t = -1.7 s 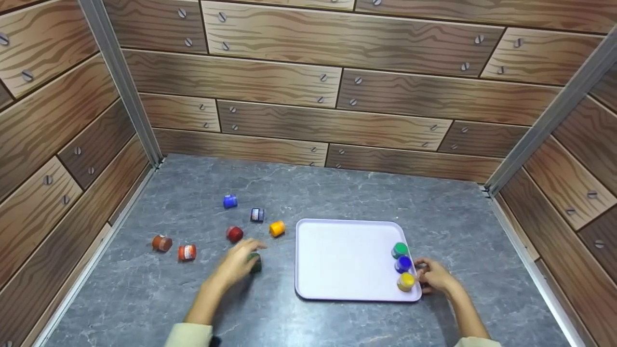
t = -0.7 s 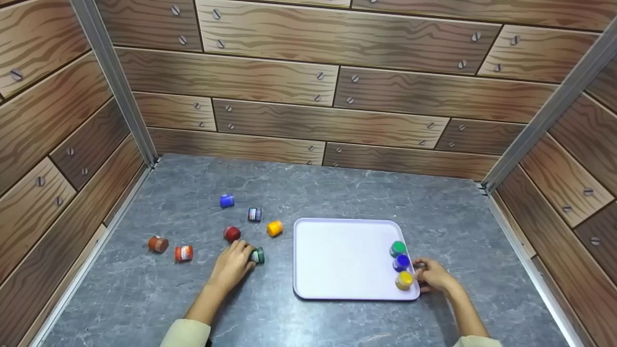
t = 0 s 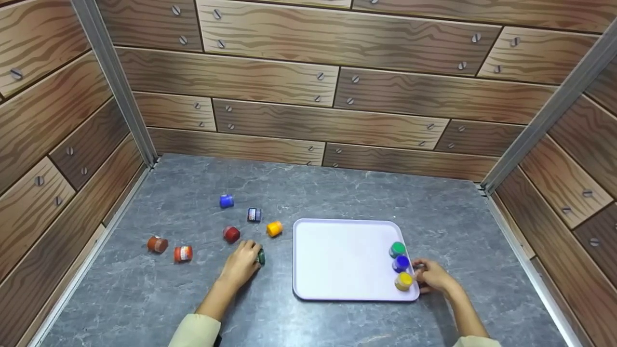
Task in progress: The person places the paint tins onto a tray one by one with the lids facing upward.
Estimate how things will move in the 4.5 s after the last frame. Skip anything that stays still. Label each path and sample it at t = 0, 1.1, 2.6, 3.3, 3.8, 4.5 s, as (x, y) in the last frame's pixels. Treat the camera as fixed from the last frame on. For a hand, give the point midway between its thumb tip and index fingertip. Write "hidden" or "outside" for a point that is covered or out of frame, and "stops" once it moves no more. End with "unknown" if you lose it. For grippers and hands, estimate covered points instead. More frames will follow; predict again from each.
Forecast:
dark green paint tin: (259, 257) (258, 255) (269, 248) (286, 252) (296, 256) (311, 247)
left hand: (270, 258) (269, 255) (279, 251) (297, 253) (307, 257) (321, 248)

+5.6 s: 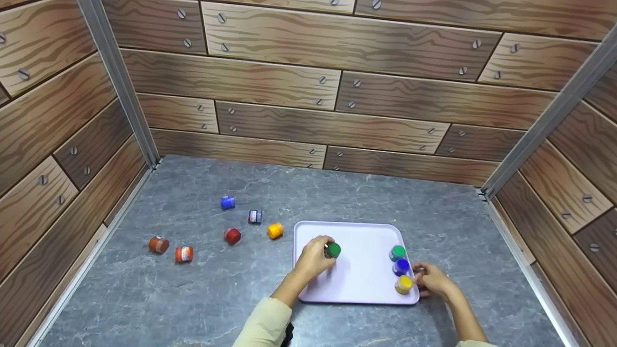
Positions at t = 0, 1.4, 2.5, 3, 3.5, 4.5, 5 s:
dark green paint tin: (332, 251) (355, 264) stops
left hand: (342, 253) (364, 267) (355, 252) (315, 231) (289, 230) stops

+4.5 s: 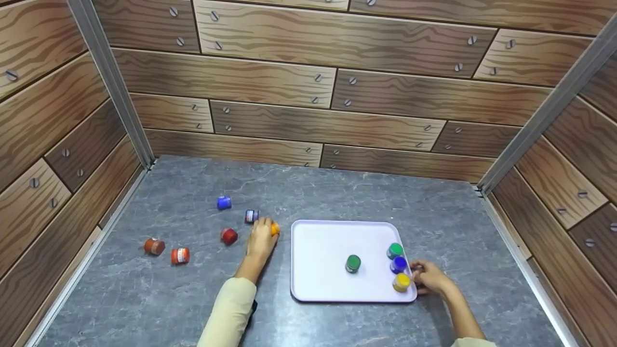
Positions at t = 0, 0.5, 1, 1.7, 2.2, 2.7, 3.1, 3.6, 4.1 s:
orange-yellow paint tin: (274, 229) (272, 228) (275, 227) (285, 230) (299, 235) (311, 243) (321, 250) (332, 256) (337, 263)
left hand: (285, 232) (284, 231) (287, 231) (298, 232) (311, 237) (322, 245) (332, 251) (343, 257) (348, 264)

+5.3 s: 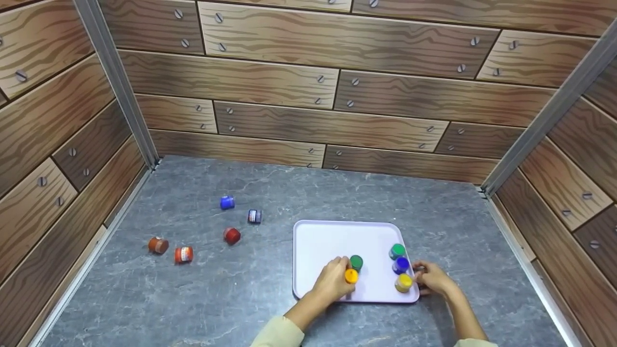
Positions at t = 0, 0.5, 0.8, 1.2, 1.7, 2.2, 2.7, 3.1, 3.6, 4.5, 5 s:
dark purple paint tin: (255, 217) (255, 217) (255, 217) (255, 217) (255, 217) (255, 217) (257, 216) (258, 215) (257, 223) (259, 231) (259, 230)
left hand: (359, 278) (363, 282) (364, 282) (364, 282) (352, 271) (307, 234) (276, 217) (269, 218) (265, 221) (268, 229) (268, 229)

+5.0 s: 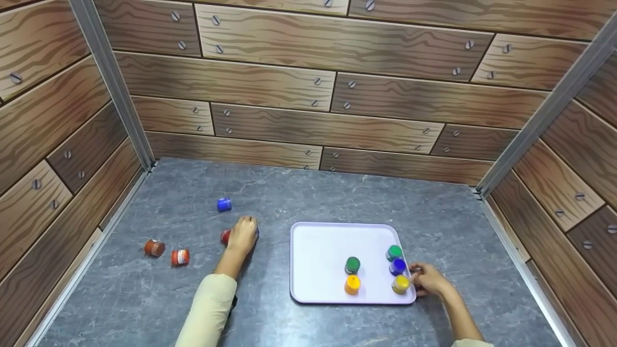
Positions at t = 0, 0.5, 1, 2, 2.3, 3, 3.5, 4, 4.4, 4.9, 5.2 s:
dark purple paint tin: (256, 232) (261, 228) (271, 225) (300, 232) (310, 236) (324, 242) (331, 247) (336, 249) stops
left hand: (265, 231) (272, 230) (282, 228) (311, 235) (321, 238) (334, 245) (342, 248) (346, 251) stops

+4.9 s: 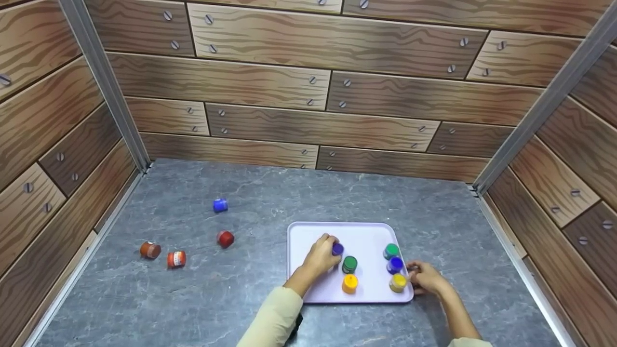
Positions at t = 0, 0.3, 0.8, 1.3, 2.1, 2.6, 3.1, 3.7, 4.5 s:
dark red paint tin: (225, 239) (225, 239) (225, 239) (225, 239) (226, 237) (227, 235) (229, 235) (230, 234) (245, 232)
left hand: (346, 252) (345, 251) (313, 238) (268, 233) (239, 234) (238, 236) (239, 237) (242, 239) (256, 235)

